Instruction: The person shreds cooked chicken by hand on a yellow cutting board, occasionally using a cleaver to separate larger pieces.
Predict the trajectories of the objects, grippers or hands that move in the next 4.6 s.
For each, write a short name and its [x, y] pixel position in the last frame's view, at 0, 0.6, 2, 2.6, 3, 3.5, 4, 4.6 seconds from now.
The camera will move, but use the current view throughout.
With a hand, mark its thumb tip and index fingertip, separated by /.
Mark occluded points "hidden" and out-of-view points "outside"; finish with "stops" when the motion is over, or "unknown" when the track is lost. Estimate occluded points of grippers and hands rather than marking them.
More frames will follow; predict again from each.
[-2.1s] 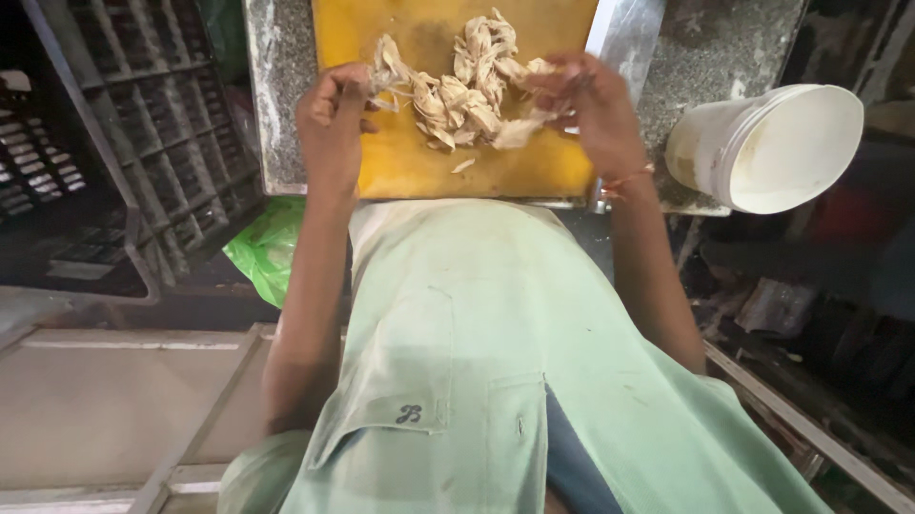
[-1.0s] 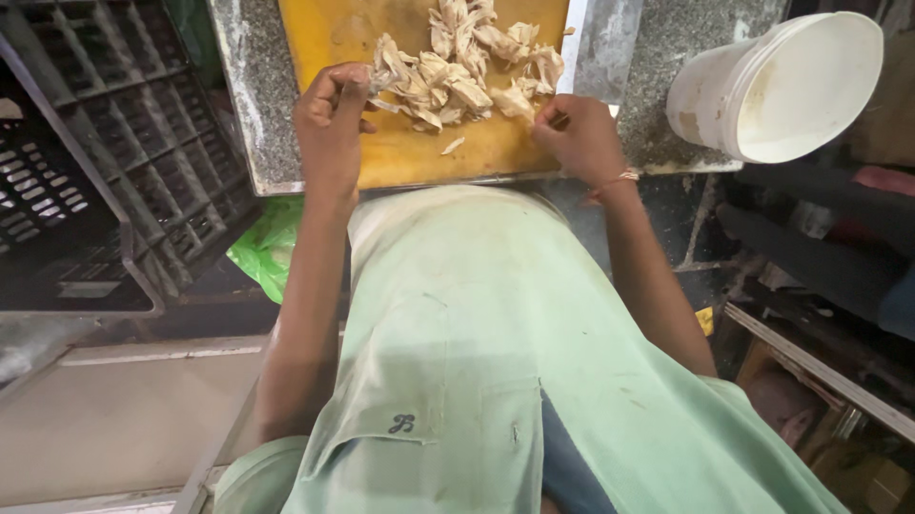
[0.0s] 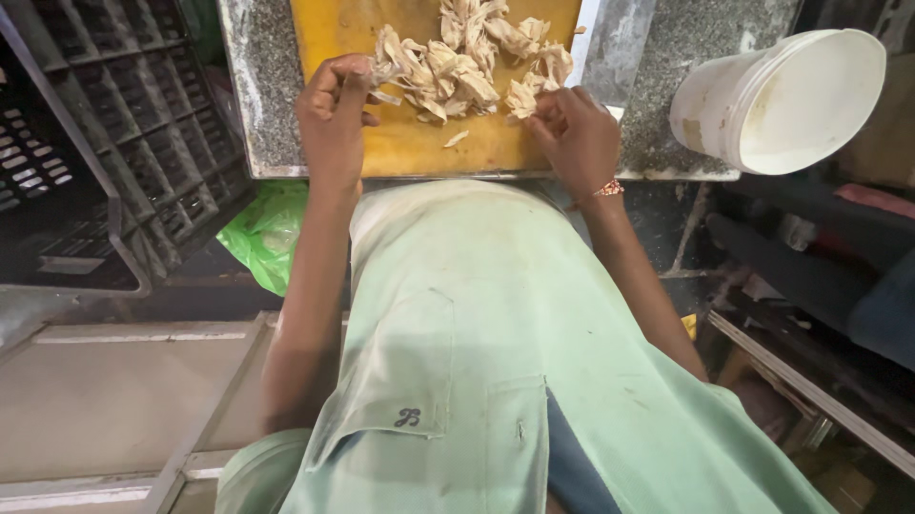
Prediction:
strip of chicken meat: [522, 97] [514, 100] [518, 105] [521, 114] [521, 112] [522, 109] [525, 109] [542, 89]
right hand: [530, 122]/[542, 107] [523, 121]/[534, 109] [537, 152]/[553, 148] [529, 178]/[540, 162] [533, 174]/[539, 165] [545, 147]/[541, 135] [545, 148]/[553, 143] [566, 101]/[556, 112]

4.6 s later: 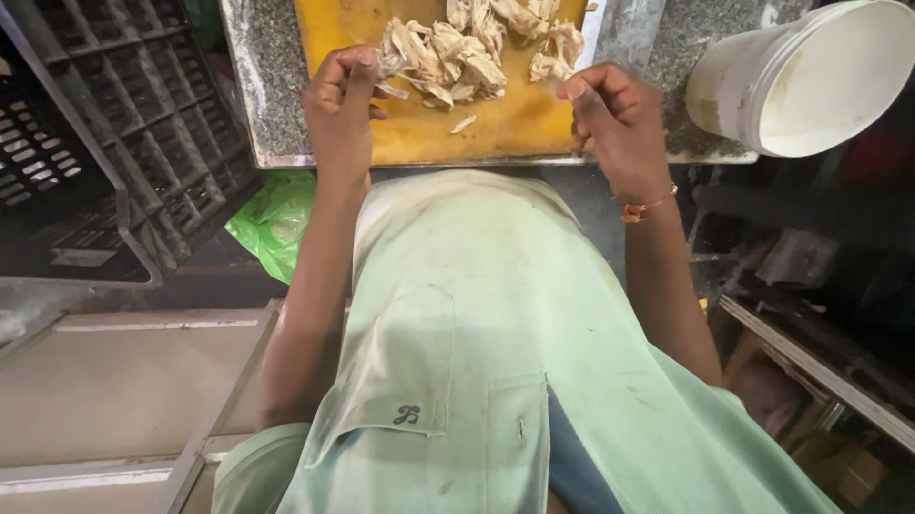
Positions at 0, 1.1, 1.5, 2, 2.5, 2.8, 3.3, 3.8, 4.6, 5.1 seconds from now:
small bony chicken piece: [393, 54] [464, 91] [463, 84] [461, 82] [462, 85] [446, 82] [454, 90] [461, 91] [458, 77] [483, 75]
left hand: [367, 57]/[379, 59] [452, 88]/[455, 76] [452, 105]/[440, 65] [459, 96]/[458, 57] [457, 100]/[459, 65] [441, 90]/[435, 54] [441, 91]/[439, 65] [462, 93]/[447, 69] [447, 84]/[440, 54] [473, 84]/[469, 57]
right hand: [576, 81]/[565, 94] [470, 83]/[491, 60] [478, 81]/[491, 71] [470, 93]/[472, 65] [472, 88]/[481, 72] [495, 70]/[508, 64] [469, 96]/[484, 70] [476, 84]/[484, 78] [495, 86]/[506, 74] [497, 85]/[503, 85]

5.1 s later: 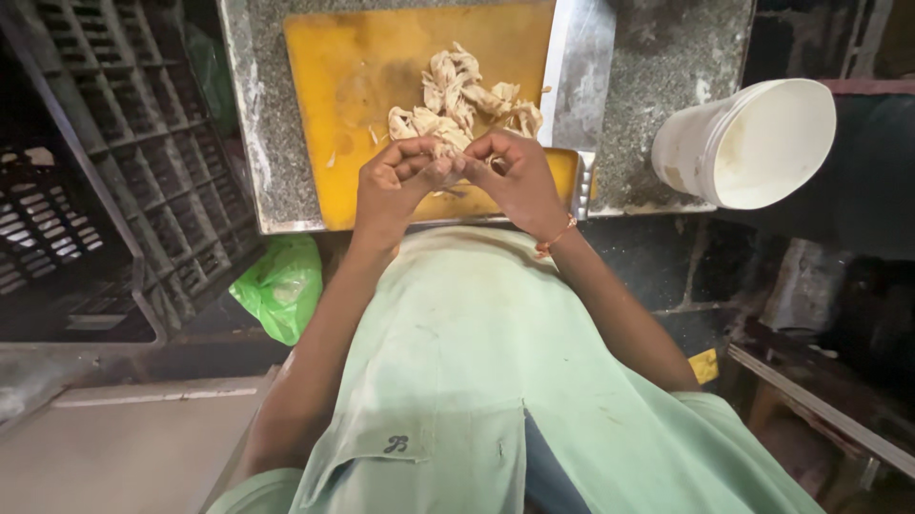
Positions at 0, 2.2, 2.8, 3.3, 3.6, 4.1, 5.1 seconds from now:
large cooked chicken chunk: hidden outside [540, 32] [299, 208] [296, 202] stops
pile of shredded chicken: [460, 100] [460, 100] [450, 183] [271, 337] stops
left hand: [441, 168]/[437, 147] [400, 147]/[394, 124] [439, 226]/[408, 167] [284, 237]/[276, 224] [287, 236]/[272, 224] [310, 243]/[287, 223] [301, 247]/[289, 225]
right hand: [461, 167]/[467, 166] outside [583, 18]/[615, 1] [310, 216]/[323, 194] [330, 230]/[325, 192] [328, 199]/[332, 206] [310, 207]/[320, 214]

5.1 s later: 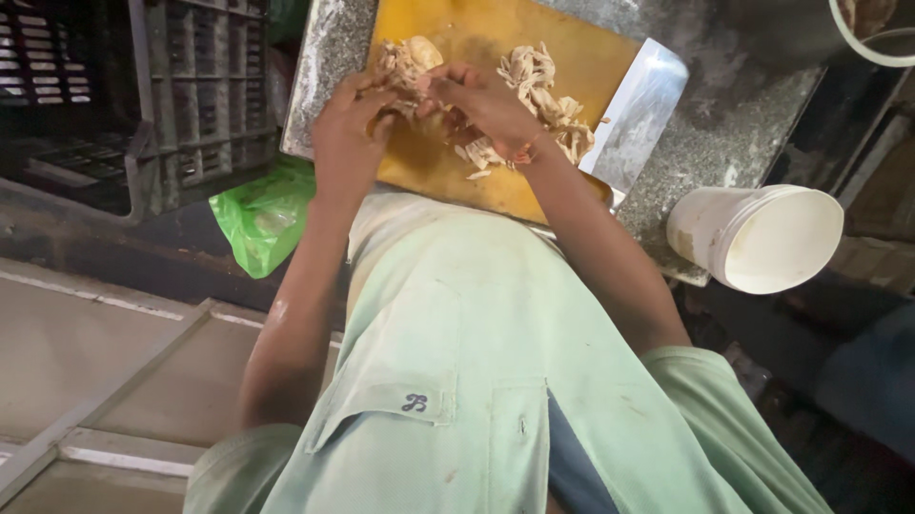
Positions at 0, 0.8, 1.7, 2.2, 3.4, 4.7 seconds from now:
torn chicken morsel: hidden [431, 70] [486, 66] [483, 69] [557, 87] [507, 115]
left hand: [391, 121]/[394, 91] [393, 122]/[393, 89] [460, 90]/[453, 71] [464, 98]/[458, 82] [530, 140]/[527, 115] [495, 124]/[494, 110]
right hand: [429, 79]/[429, 93] [444, 64]/[430, 77] [496, 56]/[476, 46] [478, 76]/[470, 52] [573, 86]/[572, 44] [508, 115]/[503, 111]

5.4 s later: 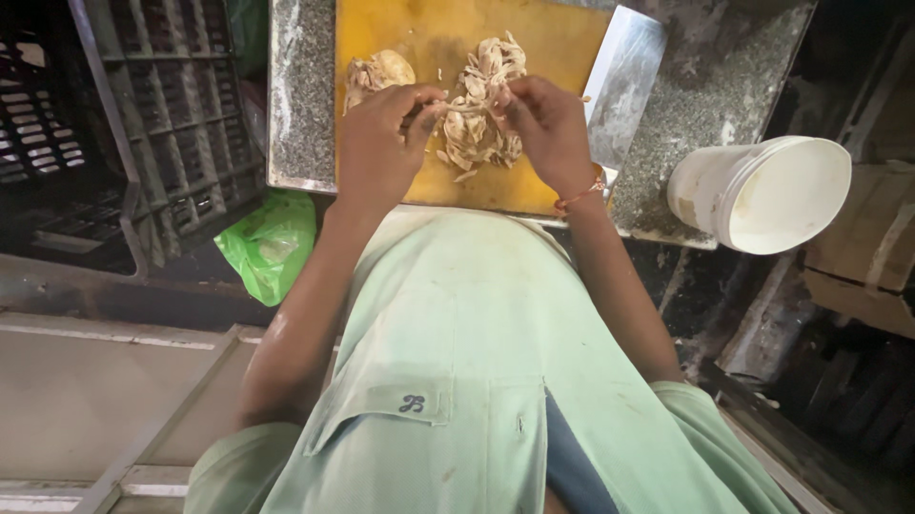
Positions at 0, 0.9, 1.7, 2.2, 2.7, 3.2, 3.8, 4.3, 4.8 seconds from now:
large cooked chicken chunk: [379, 74] [379, 74] [379, 74] [379, 74] [394, 102] [379, 77] [414, 102] [418, 103] [420, 96]
left hand: [444, 108]/[436, 93] [445, 110]/[439, 93] [461, 119]/[459, 105] [455, 111]/[452, 74] [402, 108]/[395, 80] [343, 87]/[336, 80] [398, 130]/[385, 91] [407, 132]/[391, 89] [402, 128]/[390, 85]
right hand: [502, 99]/[499, 95] [499, 98]/[498, 102] [474, 127]/[465, 124] [740, 15]/[727, 5] unknown

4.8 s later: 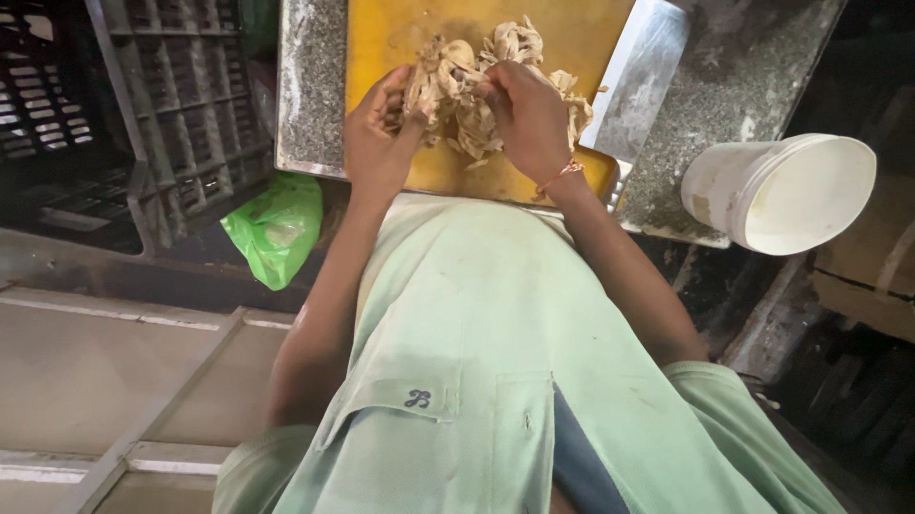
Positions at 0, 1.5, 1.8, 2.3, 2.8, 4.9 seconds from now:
large cooked chicken chunk: [440, 79] [414, 35] stops
torn chicken morsel: hidden [473, 89] [469, 100] [447, 88] [461, 104] hidden
left hand: [420, 112]/[409, 67] [464, 98]/[462, 69] [471, 109]/[470, 90] [428, 90]/[424, 79] [461, 107]/[457, 103] [383, 101]/[382, 80]
right hand: [484, 86]/[489, 82] [490, 91]/[483, 91] [485, 90]/[481, 96] [493, 91]/[495, 86] [477, 113]/[470, 112] unknown

